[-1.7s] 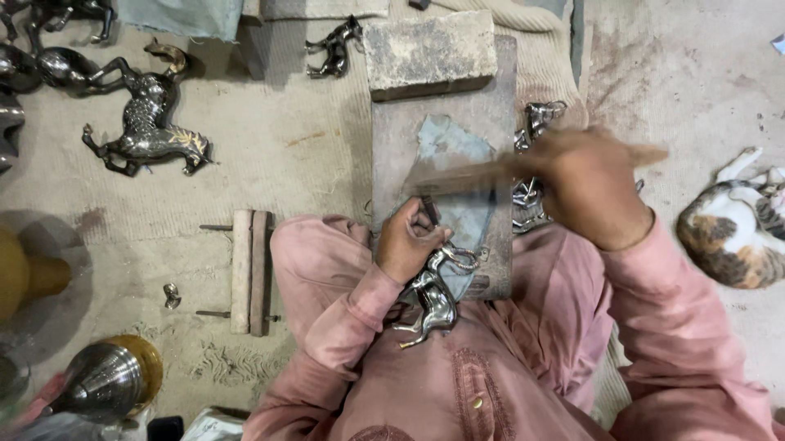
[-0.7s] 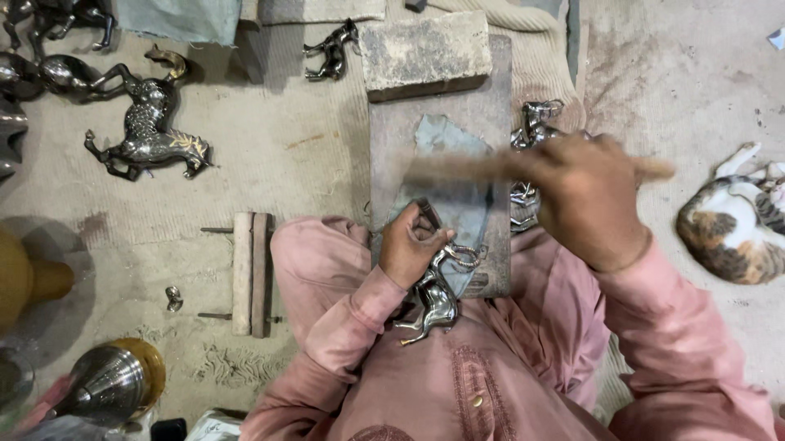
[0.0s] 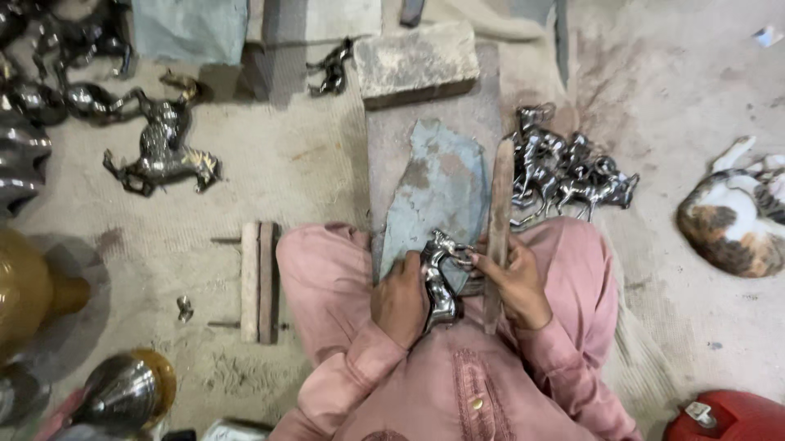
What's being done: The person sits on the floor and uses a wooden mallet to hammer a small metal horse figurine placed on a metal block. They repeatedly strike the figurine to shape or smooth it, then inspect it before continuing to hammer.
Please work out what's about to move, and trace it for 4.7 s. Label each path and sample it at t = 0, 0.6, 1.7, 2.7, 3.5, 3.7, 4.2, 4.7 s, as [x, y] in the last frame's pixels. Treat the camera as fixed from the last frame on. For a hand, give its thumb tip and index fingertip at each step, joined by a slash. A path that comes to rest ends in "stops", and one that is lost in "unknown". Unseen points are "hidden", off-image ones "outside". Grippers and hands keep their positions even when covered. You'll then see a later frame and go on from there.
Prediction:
flat wooden mallet stick: [498, 233] [544, 272] [470, 246] [479, 242] [511, 204] [502, 203] [501, 210] [493, 200]
small dark metal chisel: [426, 227] [424, 234] hidden [411, 232] [432, 208] [436, 207] [439, 209] [430, 207]
left hand: [419, 272]/[418, 260] [434, 246]/[440, 239] [403, 264]/[402, 257] [402, 240]/[408, 223] [438, 233]/[435, 196] [439, 235]/[442, 194] [437, 235]/[440, 200] [430, 234]/[433, 203]
right hand: [477, 257]/[479, 243] [485, 295]/[502, 276] [462, 303]/[477, 272] [460, 273]/[464, 246] [506, 259]/[514, 239] [517, 252]/[522, 206] [533, 251]/[517, 203] [537, 238]/[520, 197]

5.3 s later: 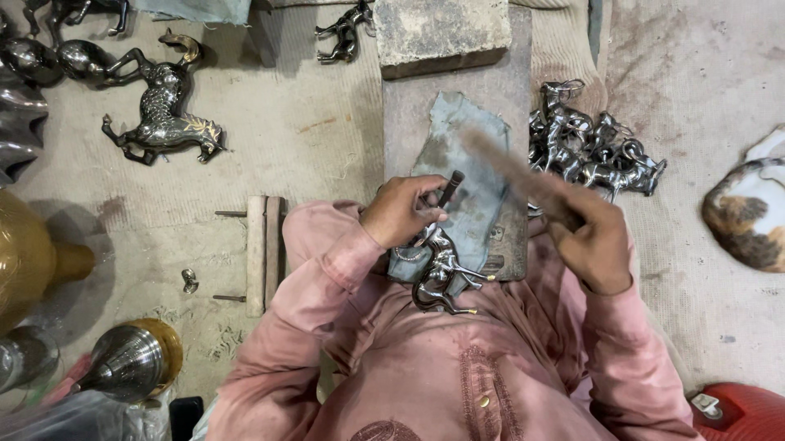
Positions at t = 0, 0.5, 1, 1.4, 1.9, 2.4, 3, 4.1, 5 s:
flat wooden mallet stick: [525, 179] [522, 218] [522, 236] [522, 249] [521, 255] [504, 264] [491, 251] [525, 217] [512, 198]
small dark metal chisel: [448, 192] [457, 202] [464, 215] [463, 221] [458, 228] [407, 223] [393, 223] [422, 225] [437, 222]
small shiny metal animal figurine with curved horns: [439, 269] [439, 271] [439, 271] [439, 272] [438, 271] [433, 267] [438, 270] [463, 284] [466, 285]
left hand: [446, 219]/[449, 185] [450, 229]/[462, 203] [444, 238]/[467, 216] [443, 241]/[466, 223] [438, 244]/[462, 226] [406, 242]/[416, 221] [401, 248]/[404, 228] [435, 247]/[432, 222] [442, 248]/[448, 224]
right hand: [557, 225]/[544, 174] [549, 262]/[543, 225] [542, 287]/[545, 242] [541, 287]/[543, 254] [531, 286]/[544, 254] [496, 302]/[502, 282] [485, 298]/[478, 277] [532, 275]/[533, 234] [541, 236]/[532, 189]

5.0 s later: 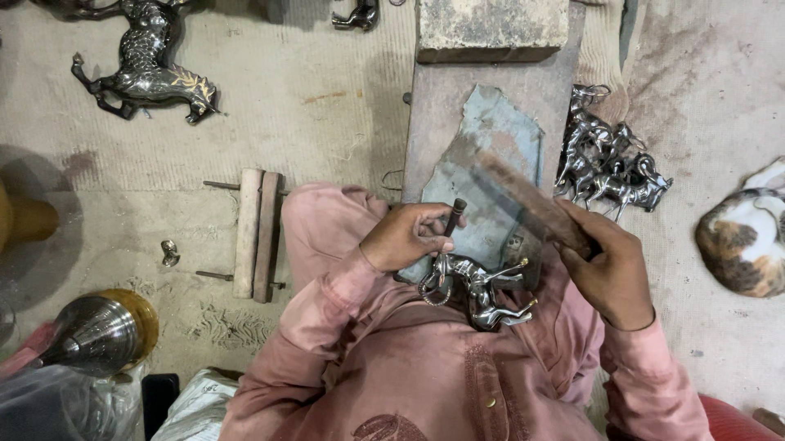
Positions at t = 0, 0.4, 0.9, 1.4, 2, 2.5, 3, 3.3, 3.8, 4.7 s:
flat wooden mallet stick: [537, 206] [535, 221] [535, 212] [524, 218] [514, 217] [524, 208] [540, 218] [553, 231] [547, 215] [516, 220]
small dark metal chisel: [453, 220] [455, 225] [452, 244] [448, 253] [439, 250] [443, 248] [440, 248] [440, 253] [431, 255] hidden
left hand: [455, 249]/[464, 225] [455, 252]/[462, 232] [456, 270]/[457, 247] [452, 275]/[453, 258] [447, 270]/[449, 255] [451, 270]/[449, 254] [450, 270]/[445, 257] [452, 271]/[446, 258] [446, 272]/[437, 265] [441, 278]/[436, 267]
right hand: [561, 248]/[562, 201] [568, 254]/[556, 213] [566, 247]/[559, 199] [564, 238]/[547, 206] [561, 240]/[546, 204] [564, 232]/[548, 191] [570, 237]/[539, 211] [573, 239]/[536, 216] [552, 223]/[519, 204] [504, 230]/[473, 218]

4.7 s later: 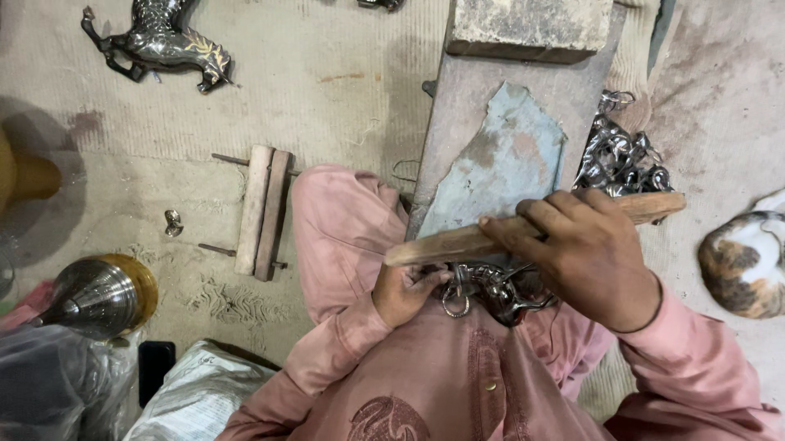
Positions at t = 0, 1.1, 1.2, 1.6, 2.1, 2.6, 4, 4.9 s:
flat wooden mallet stick: [534, 229] [515, 229] [540, 237] [546, 219] [552, 235] [571, 233] [572, 224] [589, 239]
small dark metal chisel: hidden [422, 266] [424, 263] [432, 249] [443, 249] [434, 252] [446, 243] [450, 248]
left hand: [447, 275]/[442, 264] [449, 278]/[439, 269] [448, 279]/[441, 268] [451, 259]/[441, 247] [459, 259]/[450, 246] [459, 259]/[445, 251] [464, 259]/[451, 252] [466, 263]/[456, 252]
right hand: [520, 237]/[489, 223] [530, 224]/[496, 210] [520, 253]/[489, 236] [591, 241]/[580, 197] [570, 232]/[550, 217] [568, 225]/[540, 213] [582, 225]/[570, 201] [595, 223]/[571, 214]

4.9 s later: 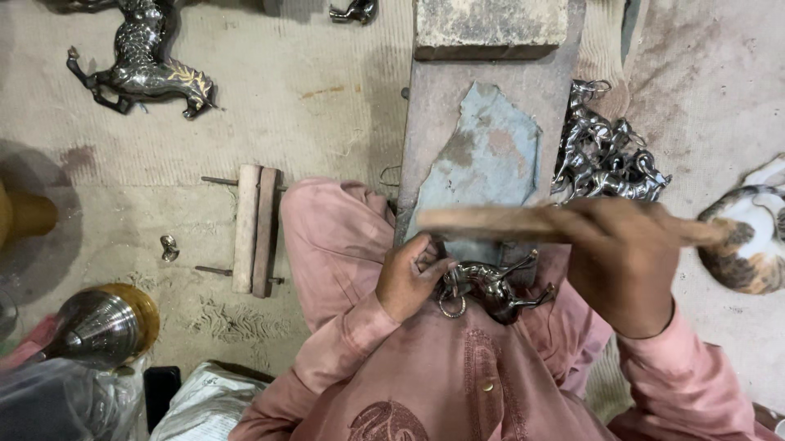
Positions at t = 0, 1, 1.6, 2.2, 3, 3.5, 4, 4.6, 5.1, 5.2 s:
flat wooden mallet stick: [567, 227] [573, 226] [581, 258] [565, 274] [542, 301] [490, 280] [457, 257] [458, 306] [455, 293] [469, 287]
small dark metal chisel: [438, 249] [449, 255] [453, 263] [450, 259] hidden hidden [434, 289] [406, 275] hidden hidden
small shiny metal animal figurine with curved horns: [489, 287] [490, 287] [491, 287] [491, 291] [503, 324] [474, 323] [439, 298] [425, 299] stops
left hand: [455, 263]/[444, 252] [462, 273]/[455, 249] [466, 279]/[462, 255] [463, 277]/[457, 264] [488, 358]/[500, 327] [466, 313]/[481, 284] [424, 304]/[432, 278] [415, 294]/[420, 291] [405, 298]/[415, 281] [407, 293]/[417, 276]
right hand: [571, 211]/[546, 204] [590, 243]/[588, 216] [591, 261]/[572, 244] [597, 287]/[594, 260] [510, 329]/[525, 307] [468, 321]/[475, 291] [434, 293]/[439, 275] [441, 327]/[444, 295] [445, 316]/[445, 287] [455, 309]/[456, 278]

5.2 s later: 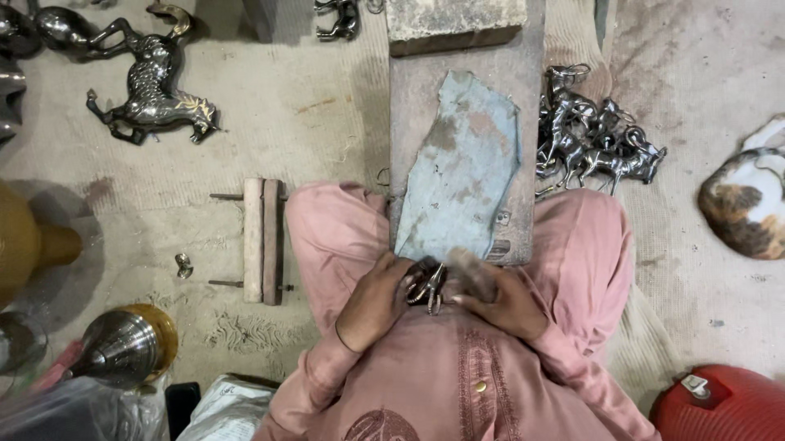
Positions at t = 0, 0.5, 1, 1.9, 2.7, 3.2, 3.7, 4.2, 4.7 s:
flat wooden mallet stick: [472, 276] [446, 272] [443, 263] [537, 241] [473, 220] [485, 206] [489, 214] [473, 230] [470, 237]
small dark metal chisel: hidden hidden hidden hidden [416, 249] [424, 248] [429, 244] [429, 249] [431, 256]
left hand: [408, 280]/[416, 263] [417, 297]/[424, 278] [422, 289]/[419, 280] [418, 261]/[417, 250] [435, 264]/[421, 242] [436, 265]/[428, 245] [440, 263]/[430, 247] [439, 263]/[431, 247] [444, 270]/[432, 254]
right hand: [460, 299]/[459, 269] [456, 314]/[452, 290] [457, 310]/[446, 284] [495, 274]/[505, 257] [505, 248]/[506, 219] [519, 239]/[511, 209] [516, 240]/[511, 214] [519, 235]/[503, 219] [510, 248]/[501, 227]

